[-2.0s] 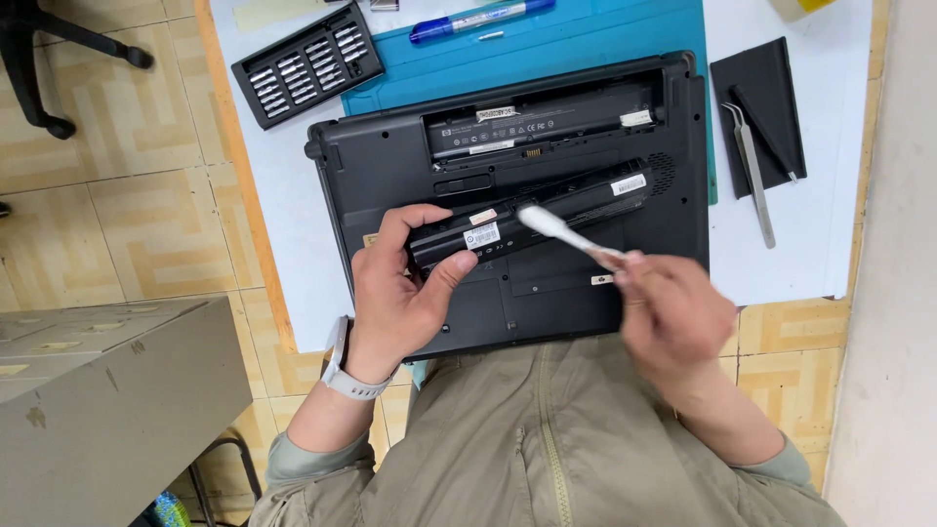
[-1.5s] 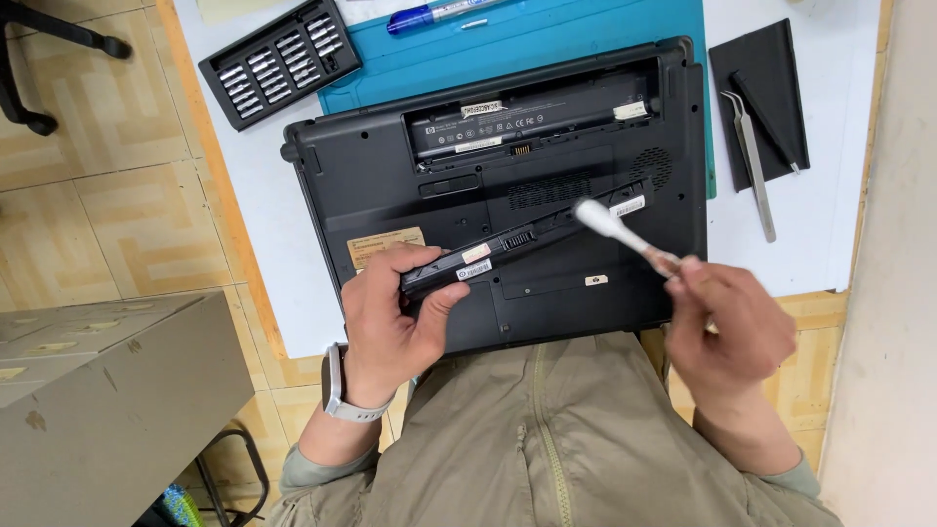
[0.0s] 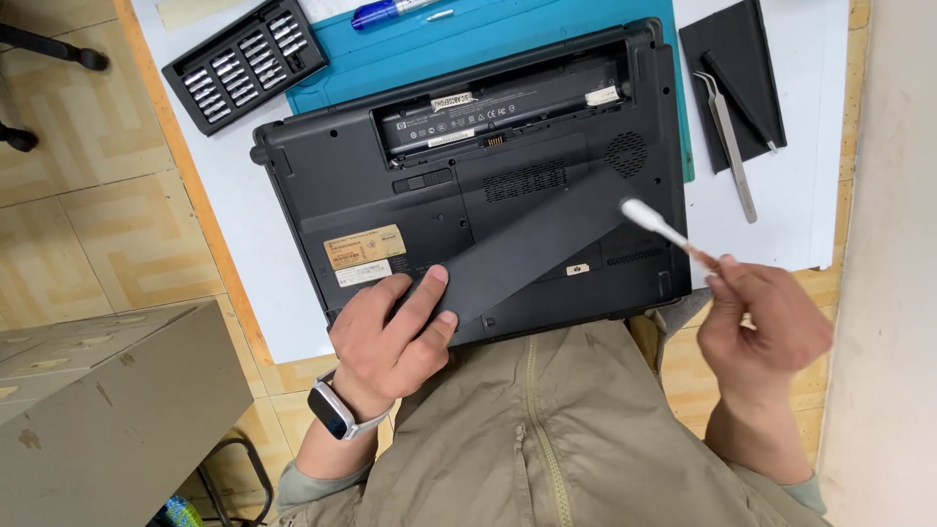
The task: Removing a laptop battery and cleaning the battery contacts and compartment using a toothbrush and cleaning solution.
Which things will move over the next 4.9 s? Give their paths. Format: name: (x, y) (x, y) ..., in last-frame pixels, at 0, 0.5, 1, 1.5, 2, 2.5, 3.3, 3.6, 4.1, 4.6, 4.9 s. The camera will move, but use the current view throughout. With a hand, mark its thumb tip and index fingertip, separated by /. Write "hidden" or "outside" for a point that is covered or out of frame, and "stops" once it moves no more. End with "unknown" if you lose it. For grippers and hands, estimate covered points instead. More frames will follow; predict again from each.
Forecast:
black laptop battery: (520, 252) (529, 258) (522, 264) (522, 257) (516, 259) (522, 255) (524, 246) (523, 246) (504, 235) (441, 172) (416, 176)
white toothbrush: (693, 250) (574, 303) (663, 231) (568, 306) (653, 215) (582, 286) (633, 254) (654, 242) (583, 260) (572, 213) outside
left hand: (432, 317)/(440, 319) (460, 332)/(467, 338) (463, 328)/(443, 340) (462, 333)/(440, 344) (454, 331)/(453, 347) (454, 320)/(449, 338) (462, 316)/(439, 332) (457, 321)/(454, 333) (460, 288)/(400, 236) (390, 150)/(360, 41) (335, 79)/(391, 39)
right hand: (721, 266)/(724, 270) (602, 314)/(598, 323) (691, 256)/(692, 259) (608, 316)/(597, 306) (676, 245)/(674, 256) (608, 299)/(600, 302) (664, 276)/(648, 287) (675, 270)/(671, 279) (605, 280)/(604, 274) (592, 227)/(595, 222) (872, 8)/outside

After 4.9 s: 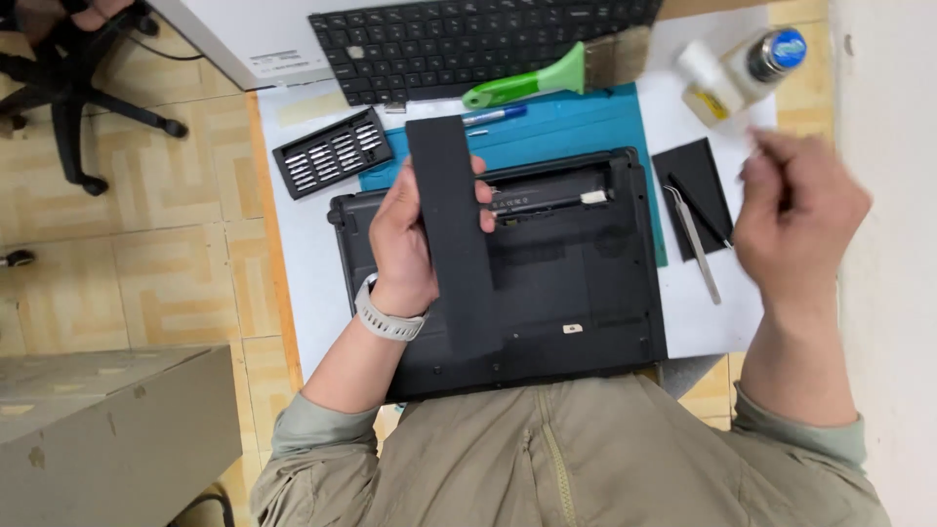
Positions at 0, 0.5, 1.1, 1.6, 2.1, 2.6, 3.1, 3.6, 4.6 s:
black laptop battery: (455, 237) (451, 238) (445, 228) (446, 247) (456, 253) (449, 245) (451, 246) (442, 261) (445, 270)
white toothbrush: (747, 124) (511, 268) (552, 201) (546, 206) (543, 222) (497, 309) (474, 322) (516, 270) (593, 164)
left hand: (411, 170)/(449, 148) (437, 175)/(473, 168) (422, 167)/(477, 158) (430, 181)/(486, 173) (441, 187)/(486, 168) (427, 179)/(487, 171) (428, 180)/(490, 168) (433, 191)/(494, 183) (436, 193)/(499, 188)
right hand: (764, 156)/(751, 138) (531, 247)/(553, 258) (581, 176)/(573, 173) (575, 185)/(576, 196) (574, 210)/(574, 218) (516, 294)/(542, 303) (492, 304)/(522, 317) (544, 257)/(563, 286) (640, 176)/(624, 178)

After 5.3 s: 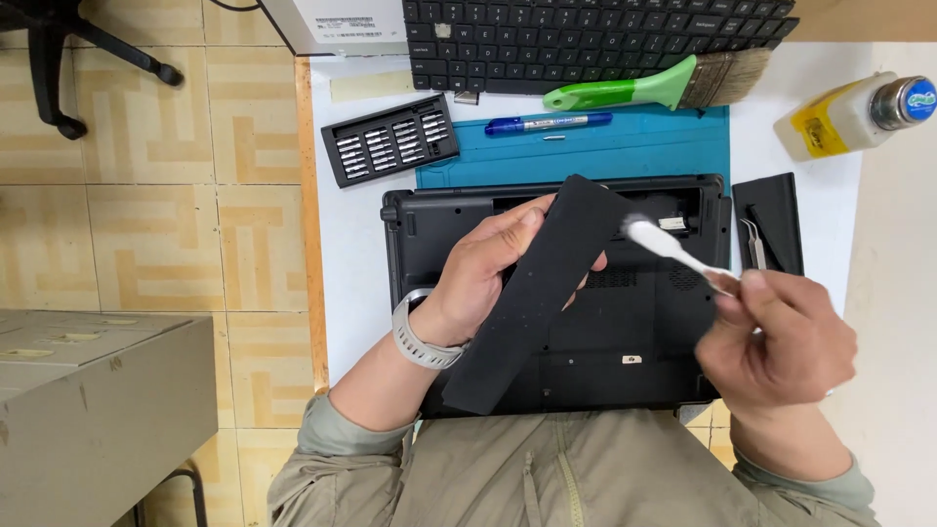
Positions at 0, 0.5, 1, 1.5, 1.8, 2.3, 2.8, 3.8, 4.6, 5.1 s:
white toothbrush: (710, 274) (591, 322) (567, 361) (570, 366) (613, 321) (567, 348) (561, 362) (569, 341) (579, 321) (574, 333)
left hand: (536, 211)/(595, 210) (537, 211)/(592, 204) (536, 206)/(592, 207) (534, 205)/(589, 200) (533, 206)/(589, 197) (534, 208)/(593, 211) (542, 219)/(595, 214) (557, 233)/(598, 232) (562, 221)/(603, 217) (558, 226)/(601, 219)
right hand: (745, 283)/(743, 285) (621, 320)/(652, 346) (587, 356)/(615, 368) (592, 359)/(619, 371) (652, 325)/(642, 329) (593, 340)/(623, 371) (582, 359)/(617, 380) (587, 315)/(604, 327) (590, 294)/(623, 313) (591, 308)/(609, 323)

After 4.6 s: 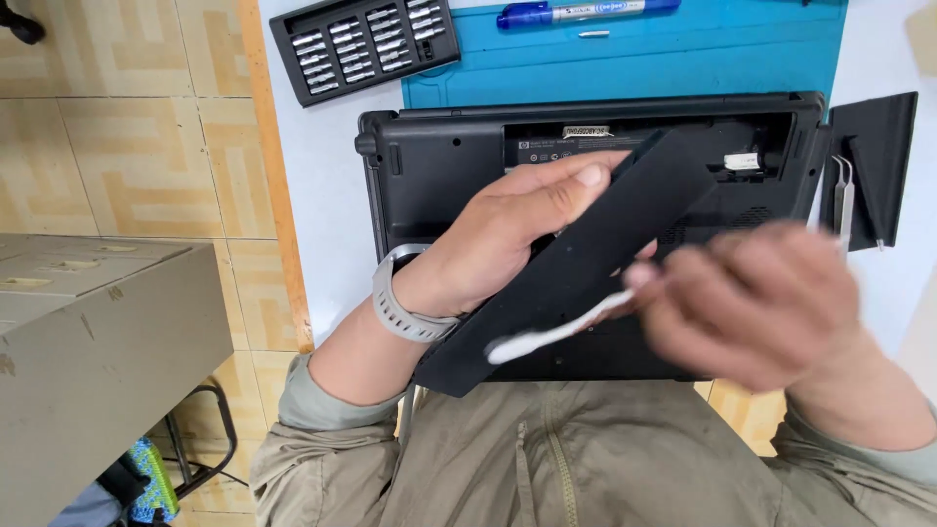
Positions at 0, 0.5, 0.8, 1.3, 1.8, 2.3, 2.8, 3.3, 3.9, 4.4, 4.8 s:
black laptop battery: (565, 263) (561, 278) (545, 278) (553, 308) (564, 274) (552, 300) (540, 295) (508, 269) (444, 194) (446, 235) (457, 189)
white toothbrush: (608, 305) (599, 317) (821, 221) (734, 256) (703, 282) (697, 321) (672, 292) (774, 213) (763, 187) outside (733, 183)
left hand: (596, 176)/(653, 165) (589, 185)/(649, 169) (576, 174)/(640, 144) (620, 237)/(658, 178) (592, 180)/(577, 112) (612, 232)/(596, 207) (609, 204)/(589, 193) (551, 157)/(537, 159) (470, 171)/(473, 176) (481, 193)/(485, 181) (487, 154)/(494, 156)
right hand: (625, 271)/(668, 297) (624, 286)/(647, 306) (861, 242)/(842, 223) (813, 232)/(787, 233) (797, 260)/(751, 260) (751, 318)/(734, 310) (713, 312)/(691, 307) (819, 234)/(804, 246) (812, 171)/(814, 179) outside (798, 155)/(788, 186)

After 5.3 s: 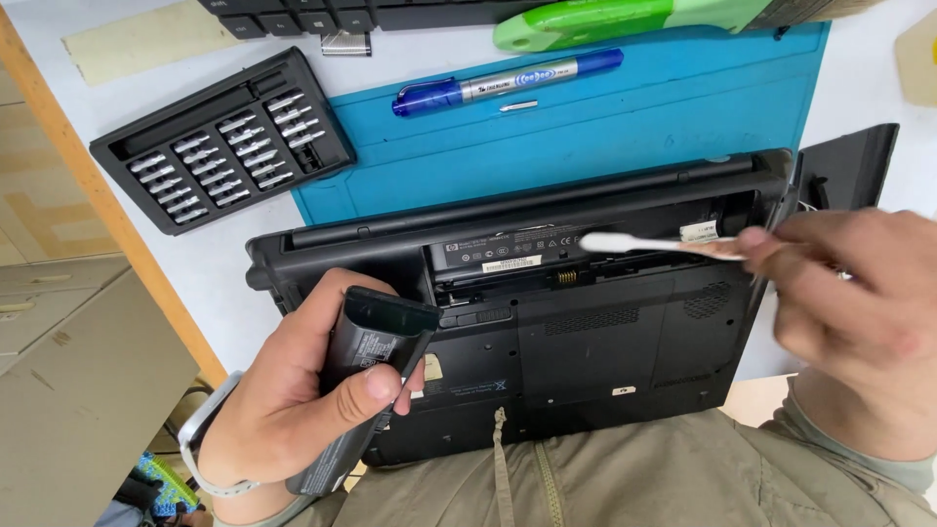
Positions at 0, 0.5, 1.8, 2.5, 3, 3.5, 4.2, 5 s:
black laptop battery: (359, 391) (358, 386) (345, 384) (353, 361) (354, 383) (361, 411) (332, 411) (312, 399)
white toothbrush: (706, 249) (692, 267) (716, 260) (690, 285) (677, 277) (676, 263) (664, 256) (703, 256)
left hand: (389, 379)/(402, 338) (384, 378)/(397, 335) (360, 378)/(383, 328) (361, 369)/(377, 330) (364, 381)/(376, 330) (372, 390)/(384, 329) (335, 363)/(335, 316) (309, 352)/(312, 303)
right hand: (779, 241)/(758, 252) (761, 258)/(749, 272) (788, 258)/(764, 254) (734, 335)/(719, 325) (754, 279)/(711, 262) (725, 263)/(723, 254) (724, 243)/(725, 251) (747, 263)/(732, 255)

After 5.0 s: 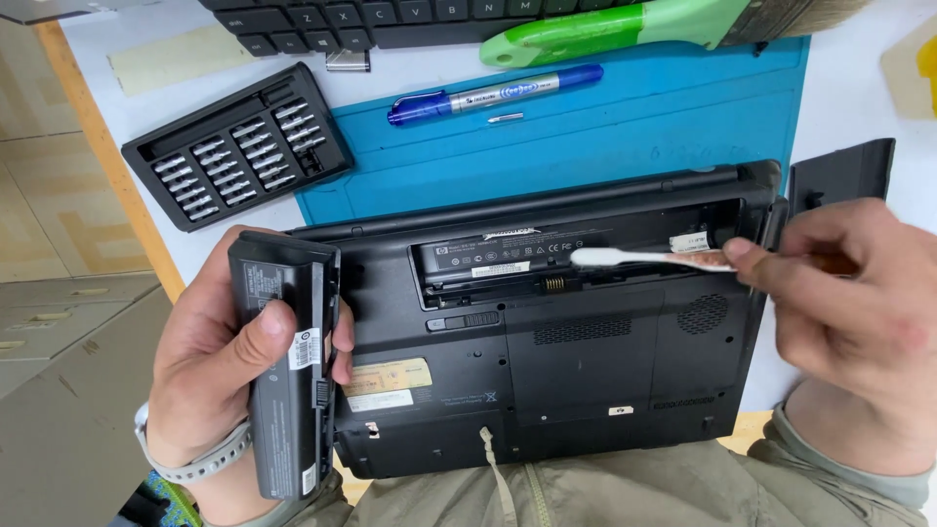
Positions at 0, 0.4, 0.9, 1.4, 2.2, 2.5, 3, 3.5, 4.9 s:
black laptop battery: (290, 365) (281, 361) (272, 358) (268, 355) (274, 352) (282, 346) (281, 353) (284, 366) (275, 380)
white toothbrush: (697, 261) (650, 275) (597, 284) (573, 284) (690, 291) (835, 282) (687, 283) (666, 271) (550, 261)
left hand: (287, 314)/(300, 279) (278, 309)/(292, 278) (267, 310)/(293, 283) (267, 310)/(293, 284) (265, 308)/(293, 275) (267, 303)/(292, 259) (271, 303)/(290, 264) (278, 313)/(296, 275) (278, 311)/(296, 278)
right hand: (742, 267)/(727, 259) (731, 260)/(697, 259) (659, 266)/(640, 268) (620, 272)/(607, 275) (736, 293)/(741, 295) (881, 297)/(882, 290) (780, 282)/(739, 278) (743, 262)/(703, 259) (617, 251)/(584, 260)

